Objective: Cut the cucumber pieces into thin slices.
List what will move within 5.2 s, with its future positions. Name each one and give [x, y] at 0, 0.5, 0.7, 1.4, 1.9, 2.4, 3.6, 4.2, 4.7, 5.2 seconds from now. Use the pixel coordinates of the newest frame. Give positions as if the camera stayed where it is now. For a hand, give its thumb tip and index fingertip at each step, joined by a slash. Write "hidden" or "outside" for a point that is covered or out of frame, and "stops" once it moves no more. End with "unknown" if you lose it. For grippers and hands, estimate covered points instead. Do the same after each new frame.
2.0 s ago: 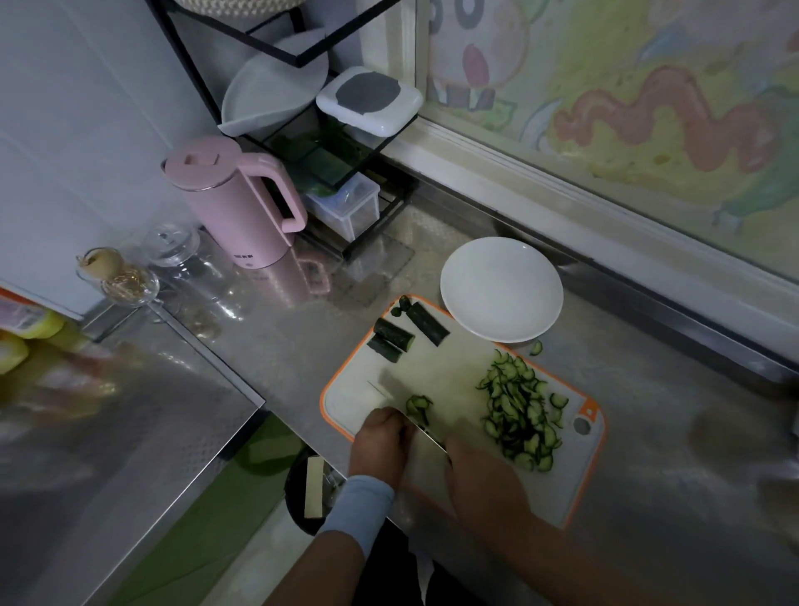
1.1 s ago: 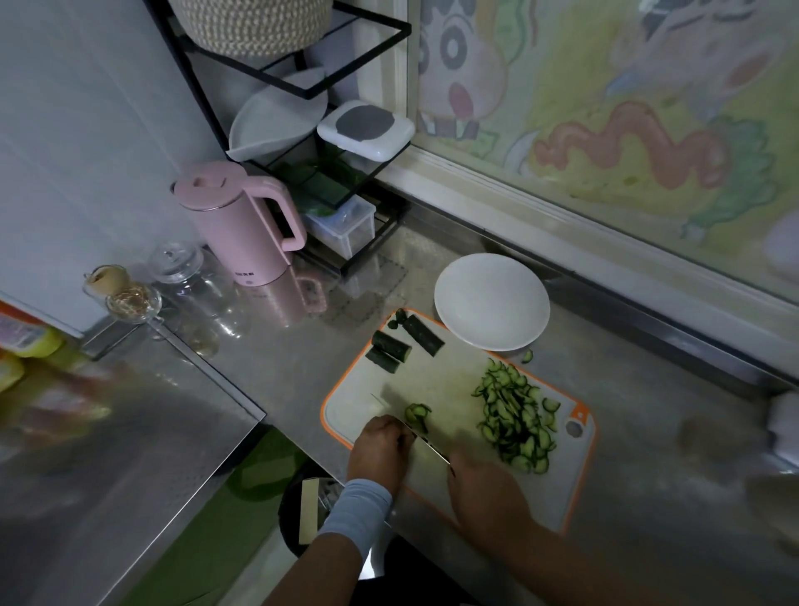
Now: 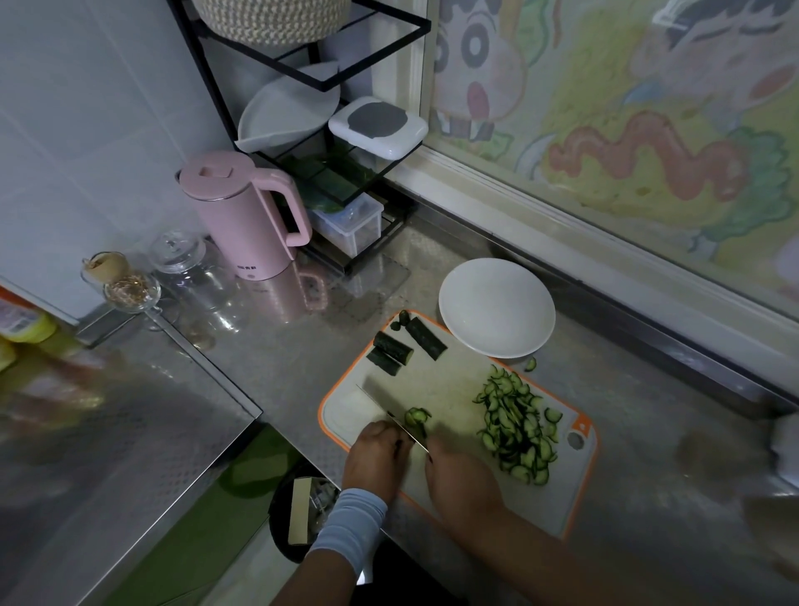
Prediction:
kitchen knife: [399, 425] [418, 443] [411, 439] [415, 446] [393, 425] [407, 438] [394, 430] [393, 428] [416, 451] [395, 433]
left hand: [407, 444]/[403, 452] [409, 437]/[404, 446] [408, 441]/[406, 446] [405, 442]/[401, 448] [404, 448]/[403, 457] [406, 446]/[399, 457] [404, 446]/[398, 457] [401, 454]/[399, 459] [403, 445]/[397, 447] [400, 459]/[399, 455]
right hand: [431, 452]/[430, 432] [446, 470]/[446, 464] [440, 463]/[439, 450] [448, 475]/[445, 467] [424, 448]/[422, 435] [439, 468]/[436, 454] [425, 458]/[423, 443] [426, 456]/[424, 442] [447, 481]/[446, 474] [426, 460]/[426, 449]

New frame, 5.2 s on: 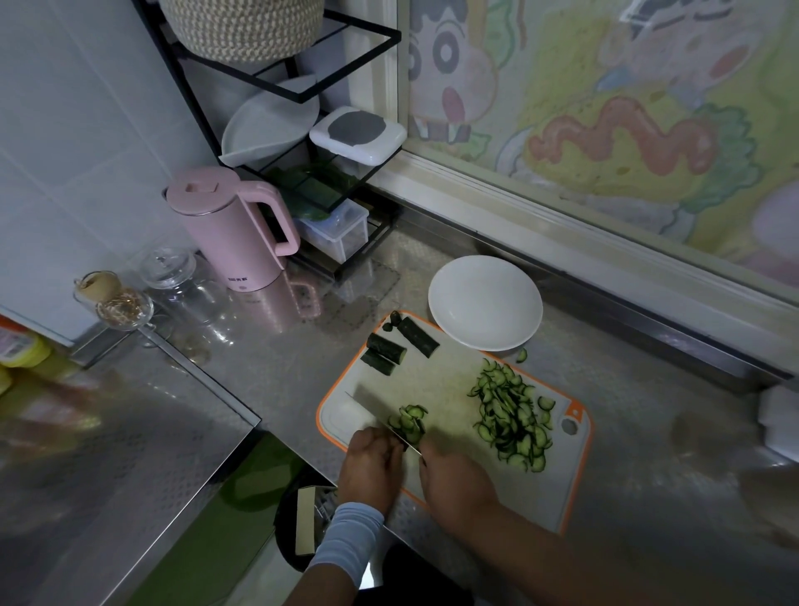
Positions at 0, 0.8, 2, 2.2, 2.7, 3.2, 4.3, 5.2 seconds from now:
kitchen knife: [392, 430] [395, 434] [387, 427] [388, 422] [403, 441] [384, 416] [469, 461] [494, 450]
sliced cucumber piece: [407, 422] [406, 424] [407, 424] [410, 423] [406, 425] [410, 422] [469, 444] hidden
left hand: [399, 456]/[398, 452] [396, 449]/[395, 452] [397, 451]/[399, 453] [397, 451]/[399, 451] [397, 456]/[399, 454] [396, 454]/[398, 453] [460, 414]/[460, 400] [447, 440]/[445, 409]
right hand: [424, 454]/[423, 444] [427, 458]/[426, 450] [422, 453]/[423, 447] [422, 453]/[424, 450] [438, 468]/[439, 468] [417, 448]/[422, 446] [487, 473]/[490, 453] [519, 465]/[517, 442]

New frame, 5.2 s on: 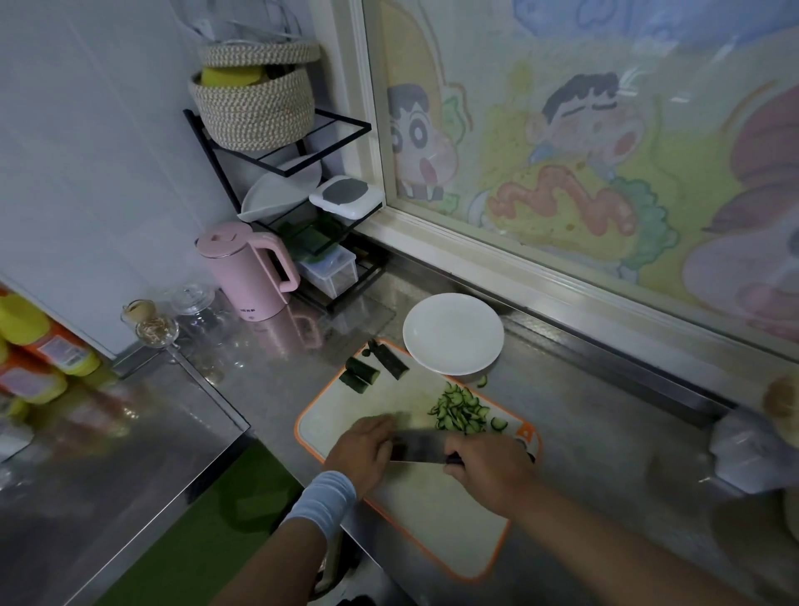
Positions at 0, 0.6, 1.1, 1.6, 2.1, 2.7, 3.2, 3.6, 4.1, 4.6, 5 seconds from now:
kitchen knife: [422, 447] [401, 436] [362, 423] [388, 421] [458, 379] [448, 380] [390, 384] [373, 405] [371, 421] [372, 430] [373, 430]
sliced cucumber piece: hidden hidden [356, 440] [385, 419] [414, 398] hidden hidden hidden hidden hidden hidden
short cucumber piece: [353, 381] [353, 381] [353, 381] [353, 381] [353, 381] [353, 381] [357, 399] [359, 425] [370, 428] [373, 436] [372, 434]
left hand: [387, 439]/[395, 418] [374, 438]/[393, 428] [305, 410]/[323, 395] [348, 418]/[361, 405] [412, 401]/[425, 381] [389, 377]/[404, 367] [356, 395]/[359, 390] [360, 423]/[358, 419] [366, 428]/[376, 423] [358, 454]/[371, 446] [360, 437]/[373, 433]
right hand: [441, 460]/[444, 443] [419, 445]/[426, 436] [392, 440]/[398, 459] [403, 451]/[403, 460] [478, 423]/[475, 424] [473, 408]/[472, 408] [407, 409]/[409, 426] [390, 429]/[392, 425] [388, 442]/[383, 423] [398, 464]/[392, 450] [403, 471]/[394, 453]

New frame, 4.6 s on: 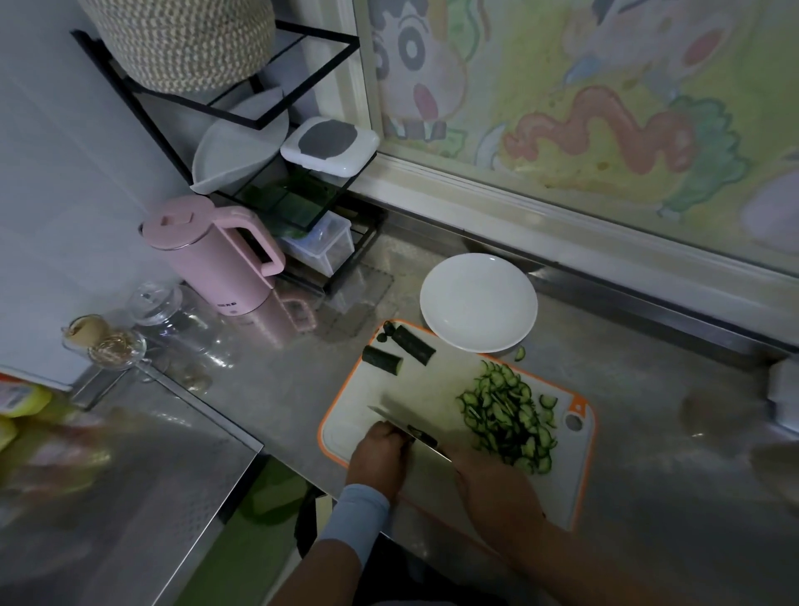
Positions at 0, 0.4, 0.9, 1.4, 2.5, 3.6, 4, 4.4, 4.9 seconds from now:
kitchen knife: [416, 436] [417, 435] [394, 417] [414, 436] [396, 422] [413, 439] [383, 419] [410, 440] [398, 433]
left hand: [401, 460]/[413, 449] [400, 443]/[412, 434] [406, 437]/[414, 427] [404, 436]/[411, 428] [407, 463]/[412, 453] [405, 443]/[403, 443] [401, 445]/[405, 443] [406, 464]/[405, 458] [400, 446]/[401, 447]
right hand: [457, 473]/[442, 454] [461, 479]/[446, 458] [438, 456]/[428, 440] [451, 476]/[441, 455] [436, 449]/[427, 419] [450, 487]/[448, 474] [425, 475]/[421, 456] [450, 501]/[446, 468] [440, 464]/[431, 441]

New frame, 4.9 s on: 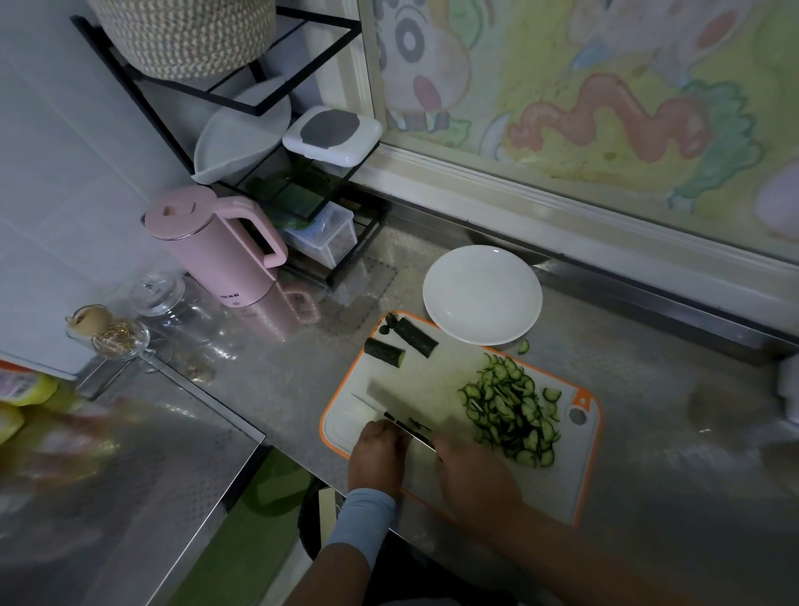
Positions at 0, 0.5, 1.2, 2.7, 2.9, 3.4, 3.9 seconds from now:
kitchen knife: [399, 425] [387, 415] [393, 422] [386, 421] [391, 427] [385, 424] [379, 422]
left hand: [402, 438]/[402, 439] [402, 450]/[403, 454] [404, 461]/[405, 456] [399, 459]/[402, 457] [398, 452]/[401, 451] [400, 456]/[402, 456] [400, 459]/[401, 456]
right hand: [441, 456]/[433, 433] [433, 486]/[427, 461] [433, 450]/[426, 428] [425, 456]/[420, 438] [429, 455]/[420, 432] [425, 448]/[419, 434] [421, 447]/[414, 432]

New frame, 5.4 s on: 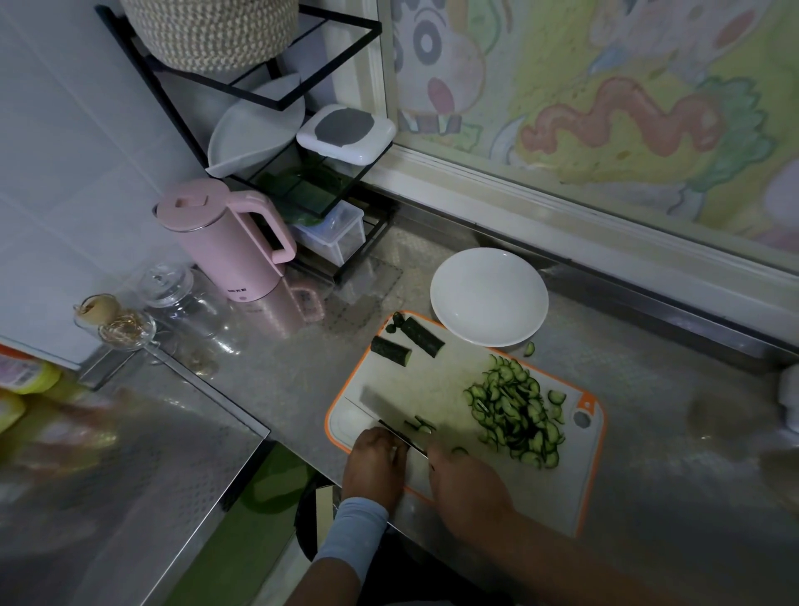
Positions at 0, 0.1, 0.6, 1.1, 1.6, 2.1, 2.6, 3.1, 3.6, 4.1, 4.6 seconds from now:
left hand: [401, 438]/[399, 437] [401, 438]/[399, 437] [403, 440]/[399, 444] [401, 446]/[401, 445] [400, 448]/[397, 451] stops
right hand: [436, 458]/[428, 440] [433, 492]/[433, 470] [434, 459]/[428, 445] [430, 453]/[422, 436] [429, 460]/[421, 448] [432, 497]/[429, 469] [429, 484]/[427, 460] [427, 467]/[422, 449] [426, 459]/[420, 444] [432, 465]/[428, 462] [430, 463]/[427, 461]

